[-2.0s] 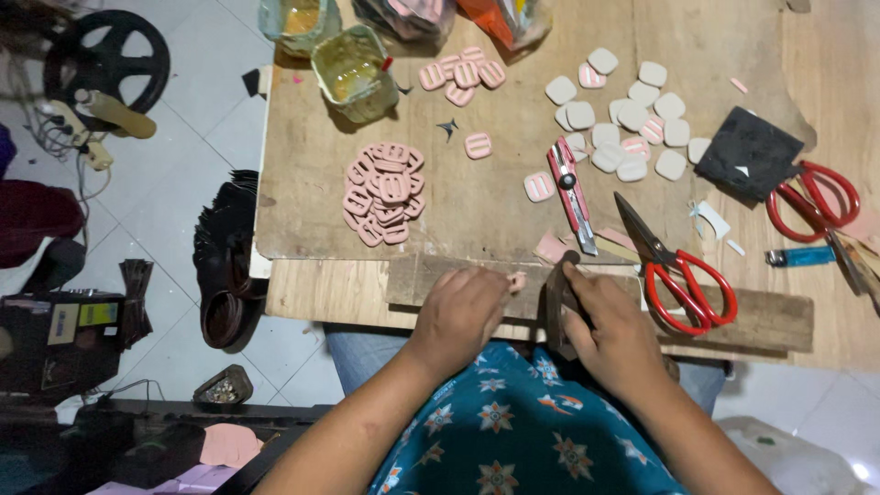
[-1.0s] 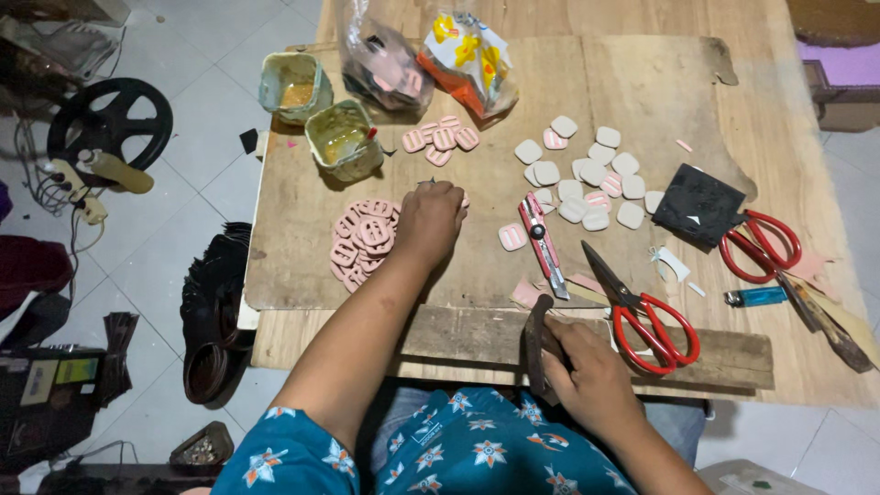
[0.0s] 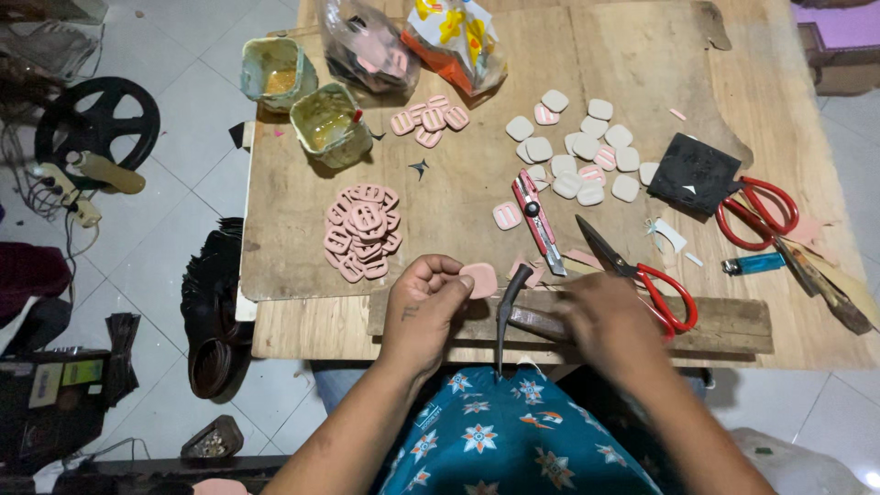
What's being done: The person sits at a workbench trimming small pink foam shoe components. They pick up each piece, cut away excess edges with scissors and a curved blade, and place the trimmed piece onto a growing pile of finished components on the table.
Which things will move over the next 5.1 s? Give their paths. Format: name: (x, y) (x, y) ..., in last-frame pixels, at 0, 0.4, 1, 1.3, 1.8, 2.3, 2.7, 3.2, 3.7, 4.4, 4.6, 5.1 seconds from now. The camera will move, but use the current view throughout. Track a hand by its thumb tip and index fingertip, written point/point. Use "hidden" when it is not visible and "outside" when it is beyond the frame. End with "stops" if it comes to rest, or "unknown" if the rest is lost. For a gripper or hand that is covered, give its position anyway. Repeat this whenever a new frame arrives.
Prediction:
pink square buckle piece: (477, 281) (484, 280) (495, 276) (498, 281) (494, 274) (490, 274) (489, 275) (488, 283) (489, 291) (484, 275) (491, 282) (487, 288)
red-handled scissors with black blades: (630, 275) (626, 276) (567, 358) (573, 356) (564, 357) (552, 356) (550, 357) (561, 362) (556, 365) stops
left hand: (467, 279)/(463, 270) (474, 282)/(473, 267) (481, 276)/(480, 263) (480, 279)/(485, 265) (480, 278)/(484, 268) (474, 279)/(477, 268) (472, 283)/(474, 272) (469, 278)/(478, 266) (471, 283)/(483, 272) (475, 287)/(477, 259) (483, 291)/(484, 272) (467, 277)/(483, 289)
right hand: (562, 313)/(568, 285) (634, 303)/(647, 266) (585, 395)/(557, 374) (586, 393)/(559, 375) (571, 388)/(558, 382) (560, 385)/(542, 383) (556, 389)/(544, 384) (575, 385)/(547, 389) (564, 396)/(547, 393) (567, 405)/(553, 388) (564, 402)/(549, 390) (569, 397)/(551, 392)

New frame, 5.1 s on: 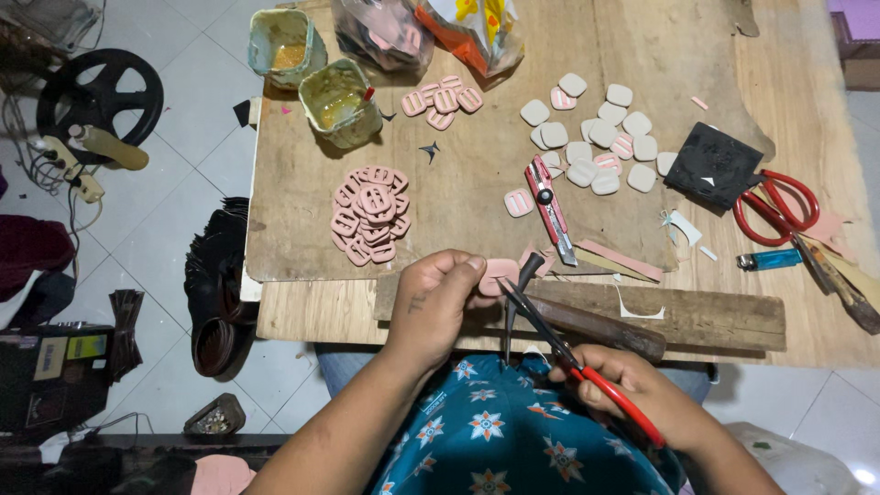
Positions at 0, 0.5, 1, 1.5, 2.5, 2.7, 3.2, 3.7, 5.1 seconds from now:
red-handled scissors with black blades: (569, 360) (557, 353) (564, 361) (570, 361) (559, 351) (559, 350) (553, 350) (553, 352) (561, 357)
left hand: (476, 264)/(492, 277) (473, 264)/(489, 279) (480, 278)/(475, 253) (480, 270)/(491, 279) (482, 271)/(493, 280) (478, 268)/(493, 271) (475, 269)/(490, 272) (474, 272)/(492, 274) (476, 270)/(490, 284)
right hand: (574, 388)/(556, 382) (557, 390)/(575, 391) (562, 397)/(565, 387) (573, 392)/(553, 375) (564, 380)/(546, 374) (561, 380)/(547, 375) (556, 384)/(546, 378) (557, 386)/(546, 380) (567, 390)/(555, 385)

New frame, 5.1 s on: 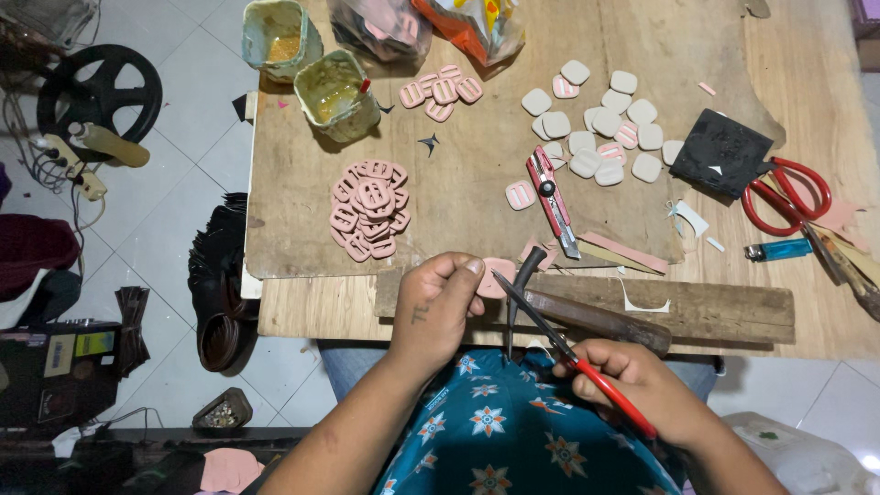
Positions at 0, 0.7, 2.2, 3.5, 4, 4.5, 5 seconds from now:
pink square buckle piece: (495, 276) (499, 264) (487, 269) (488, 271) (488, 270) (490, 273) (472, 275)
red-handled scissors with black blades: (565, 351) (568, 348) (551, 334) (552, 341) (553, 335) (555, 335) (649, 262)
left hand: (477, 265)/(492, 278) (488, 271)/(492, 253) (478, 271)/(482, 262) (468, 261)/(481, 274) (466, 262)/(481, 274) (466, 266)/(484, 275) (468, 282)/(479, 266)
right hand: (571, 384)/(559, 379) (575, 384)/(557, 370) (553, 379)/(568, 345) (549, 384)/(572, 357) (560, 384)/(582, 346) (563, 378)/(591, 354) (655, 297)/(685, 290)

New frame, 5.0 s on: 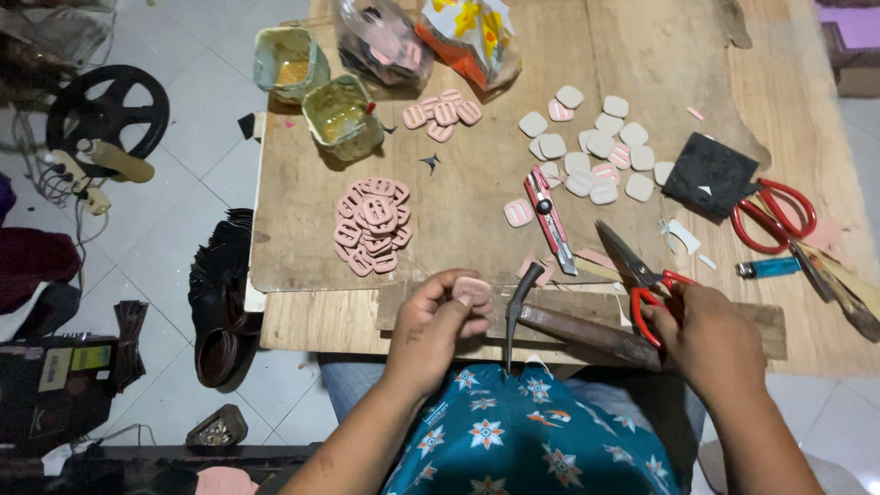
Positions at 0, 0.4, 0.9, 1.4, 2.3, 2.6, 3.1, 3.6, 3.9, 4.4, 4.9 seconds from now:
pink square buckle piece: (472, 290) (480, 292) (462, 275) (509, 298) (511, 298) (534, 323) (518, 305) (520, 339) (499, 306) stops
cobbler's hammer with wooden handle: (558, 326) (558, 326) (571, 316) (552, 378) (601, 357) (614, 335) (556, 381) (578, 391) (579, 369) (576, 315) (543, 328)
left hand: (468, 296)/(478, 281) (473, 300)/(472, 283) (450, 284)/(451, 272) (501, 313)/(504, 305) (499, 311)/(497, 304) (538, 346)/(540, 327) (510, 318)/(508, 312) (499, 332)/(503, 334) (489, 315)/(489, 312) (493, 335)/(494, 318) (487, 333)/(491, 315)
right hand: (650, 313)/(679, 306) (601, 323)/(613, 305) (584, 343)/(608, 306) (547, 384)/(538, 347) (557, 347)/(563, 327) (564, 334)/(556, 316) (541, 380)/(538, 354) (530, 387)/(540, 372) (535, 376)/(551, 350) (563, 332)/(566, 321) (532, 349)/(523, 325)

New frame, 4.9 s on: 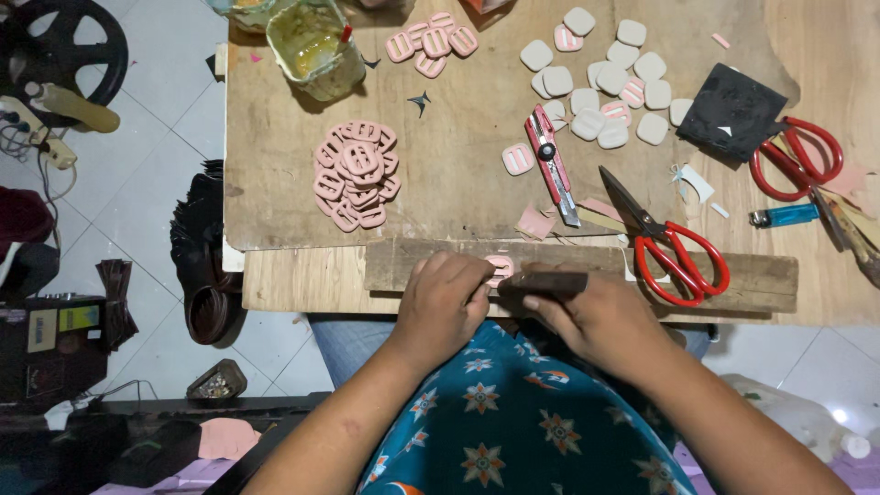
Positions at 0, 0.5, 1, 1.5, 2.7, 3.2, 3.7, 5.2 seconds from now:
pink square buckle piece: (499, 268) (501, 272) (505, 272) (497, 263) (492, 250) (505, 257) (519, 273) (510, 282)
cobbler's hammer with wooden handle: (543, 286) (579, 276) (577, 286) (557, 287) (571, 285) (572, 334) stops
left hand: (483, 291)/(488, 273) (503, 294)/(496, 264) (489, 286)/(508, 259) (497, 289)/(494, 272) (481, 266)/(485, 243) (495, 263)/(496, 248) (505, 279)/(514, 265) (499, 291)/(512, 267)
right hand: (531, 307)/(522, 282) (563, 293)/(556, 272) (565, 304)/(561, 282) (550, 305)/(546, 292) (583, 308)/(584, 269) (557, 335)/(550, 278) (546, 327)/(541, 281) (545, 333)/(543, 298)

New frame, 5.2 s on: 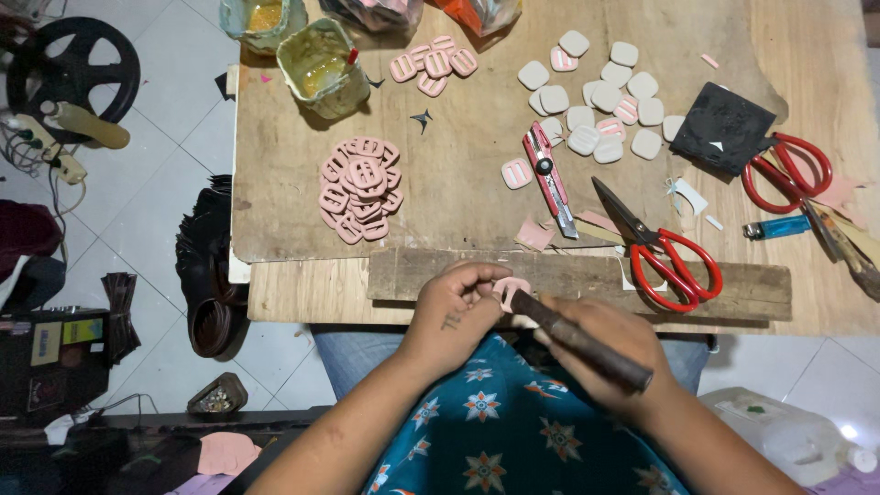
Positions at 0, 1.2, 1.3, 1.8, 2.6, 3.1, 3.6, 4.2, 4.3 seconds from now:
pink square buckle piece: (510, 293) (502, 295) (500, 297) (500, 314) (496, 272) (489, 271) (491, 272) (500, 277) (497, 278)
cobbler's hammer with wooden handle: (576, 338) (562, 348) (564, 346) (551, 361) (586, 283) (530, 286) (524, 293) (552, 300) (558, 298)
left hand: (500, 301)/(512, 278) (487, 299)/(498, 279) (498, 303)/(506, 282) (501, 317)/(513, 310) (497, 304)/(495, 287) (492, 298)/(486, 289) stops
right hand: (545, 342)/(543, 307) (527, 348)/(534, 316) (528, 344)/(535, 311) (524, 359)/(521, 330) (578, 310)/(602, 279) (531, 316)/(521, 264) (535, 320)/(509, 266) (566, 333)/(547, 291) (562, 326)/(548, 271)

